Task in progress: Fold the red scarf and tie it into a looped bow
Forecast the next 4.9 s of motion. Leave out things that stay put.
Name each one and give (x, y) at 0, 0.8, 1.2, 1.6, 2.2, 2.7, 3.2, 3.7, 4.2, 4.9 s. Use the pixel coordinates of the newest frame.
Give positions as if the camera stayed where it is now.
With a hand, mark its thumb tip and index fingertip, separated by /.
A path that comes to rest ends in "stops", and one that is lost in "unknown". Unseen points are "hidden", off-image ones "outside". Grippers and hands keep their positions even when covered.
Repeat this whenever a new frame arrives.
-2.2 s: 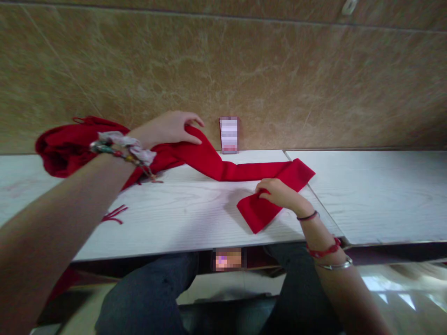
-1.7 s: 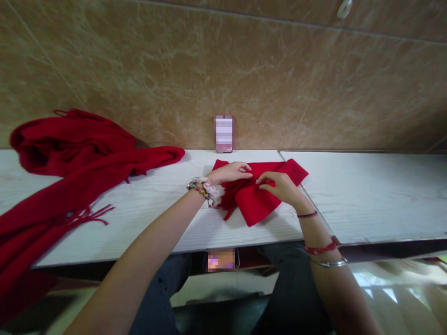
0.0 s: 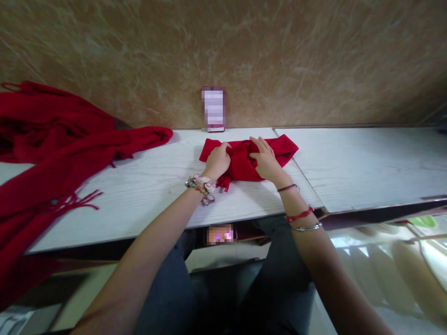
red fringed scarf: (243, 159) (241, 159) (248, 157) (252, 156) (253, 162) (243, 172) (211, 163) (204, 165) (213, 166) (214, 163)
left hand: (223, 155)/(231, 149) (221, 156)/(228, 150) (219, 153)/(227, 148) (227, 154)/(232, 146) (231, 159)/(230, 150) (210, 158)/(214, 147) (191, 150)/(187, 140) (174, 151)/(176, 141) (204, 172)/(205, 166) (195, 166)/(198, 153)
right hand: (254, 164)/(244, 162) (251, 163)/(242, 162) (262, 152)/(258, 152) (273, 146)/(267, 149) (263, 172)/(271, 163) (271, 173)/(271, 163) (237, 161)/(238, 148) (222, 172)/(209, 164) (222, 182)/(227, 177) (238, 162)/(238, 155)

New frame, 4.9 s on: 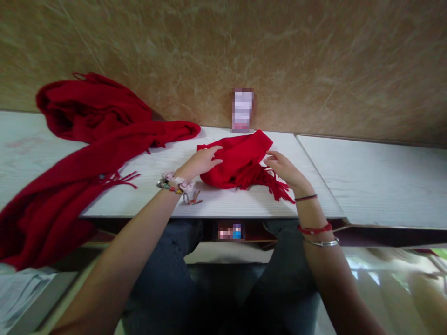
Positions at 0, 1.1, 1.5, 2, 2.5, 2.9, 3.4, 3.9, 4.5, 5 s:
red fringed scarf: (237, 160) (245, 165) (246, 165) (235, 153) (231, 152) (232, 152) (234, 159) (238, 158) (241, 157) (243, 156)
left hand: (220, 161)/(223, 149) (213, 188)/(221, 150) (222, 196)/(231, 150) (194, 158)/(200, 135) (204, 139)/(201, 135) (215, 143)/(213, 141) (215, 149)/(213, 141) (217, 148)/(217, 140) (220, 145)/(221, 139) (225, 152)/(229, 147)
right hand: (262, 162)/(262, 156) (278, 167)/(278, 158) (272, 164)/(274, 157) (261, 174)/(263, 166) (264, 150)/(268, 148) (261, 142)/(263, 137) (264, 142)/(270, 134) (265, 141)/(270, 131) (268, 137)/(271, 126) (253, 167)/(255, 163)

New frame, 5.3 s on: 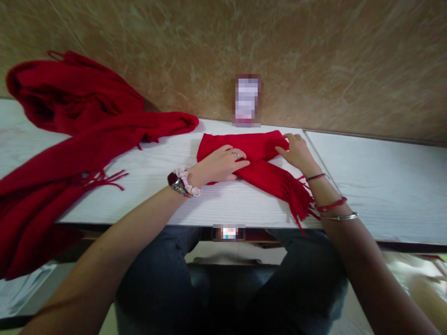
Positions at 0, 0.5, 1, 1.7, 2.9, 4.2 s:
left hand: (239, 175)/(248, 166) (249, 173)/(262, 171) (237, 177)/(254, 176) (222, 152)/(226, 140) (227, 156)/(234, 152) (238, 186)/(250, 175)
right hand: (275, 148)/(278, 138) (273, 143)/(269, 134) (282, 138)/(274, 130) (243, 183)/(238, 172) (238, 171)/(237, 173) (270, 149)/(260, 142)

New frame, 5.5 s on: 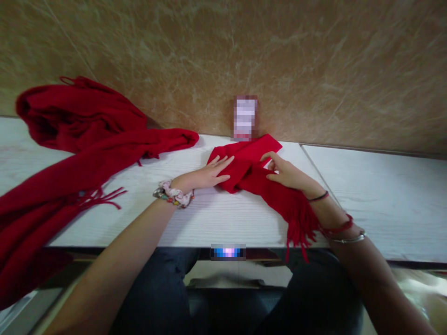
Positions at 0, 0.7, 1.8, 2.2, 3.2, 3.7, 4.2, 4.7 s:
left hand: (229, 178)/(236, 162) (229, 163)/(234, 156) (220, 163)/(221, 158) (214, 167)/(216, 155) (225, 166)/(230, 165) (228, 168)/(240, 166) (221, 165)/(219, 152) (215, 165)/(210, 145)
right hand: (266, 179)/(254, 168) (241, 189)/(234, 191) (264, 152)/(268, 142) (279, 160)/(279, 151) (237, 207)/(222, 197) (243, 203)/(236, 185) (240, 195)/(237, 177) (243, 200)/(232, 189)

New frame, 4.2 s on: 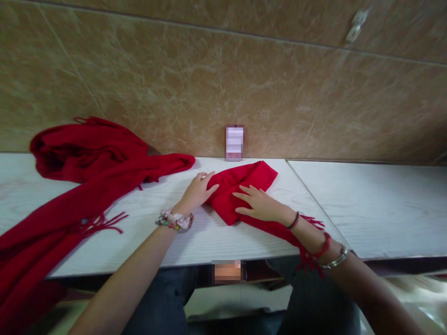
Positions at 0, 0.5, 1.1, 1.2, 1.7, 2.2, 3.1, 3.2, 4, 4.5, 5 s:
red fringed scarf: (241, 183) (241, 186) (230, 185) (219, 183) (221, 185) (227, 177) (231, 179) (232, 180) (235, 180) (236, 181) (229, 181)
left hand: (217, 184)/(215, 172) (212, 184)/(207, 167) (193, 175)/(186, 164) (181, 174)/(175, 168) (166, 176)/(168, 167) (191, 180)/(193, 172) (207, 186)/(221, 181) (207, 185)/(220, 180) (232, 183)/(235, 175) (231, 183)/(234, 177) (193, 181)/(191, 170)
right hand: (236, 211)/(232, 194) (239, 215)/(229, 206) (264, 213)/(253, 209) (287, 207)/(277, 205) (307, 168)/(309, 166) (306, 172)/(303, 164) (296, 186)/(284, 181) (299, 185)/(287, 181) (272, 180)/(265, 170) (262, 187)/(255, 180) (263, 186)/(256, 181)

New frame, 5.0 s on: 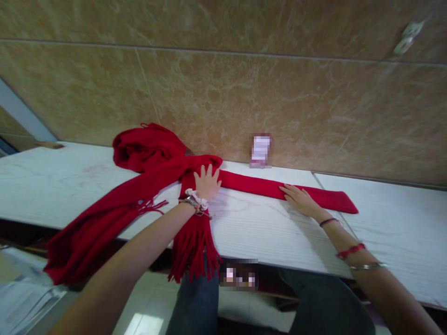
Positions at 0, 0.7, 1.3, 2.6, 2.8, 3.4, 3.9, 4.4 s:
red fringed scarf: (251, 185) (243, 183) (241, 187) (243, 188) (245, 188) (247, 189) (254, 185) (252, 184)
left hand: (220, 181)/(218, 170) (178, 170)/(179, 172) (195, 173)/(198, 175) (231, 191)/(236, 182) (231, 191)/(237, 183) (242, 192)/(247, 185) (262, 197)/(268, 190) (246, 183)/(249, 178)
right hand: (285, 195)/(278, 188) (286, 194)/(280, 187) (291, 190)/(286, 183) (272, 194)/(264, 189) (302, 191)/(295, 188) (328, 195)/(324, 193) (344, 165)/(344, 163) (259, 185)/(269, 197)

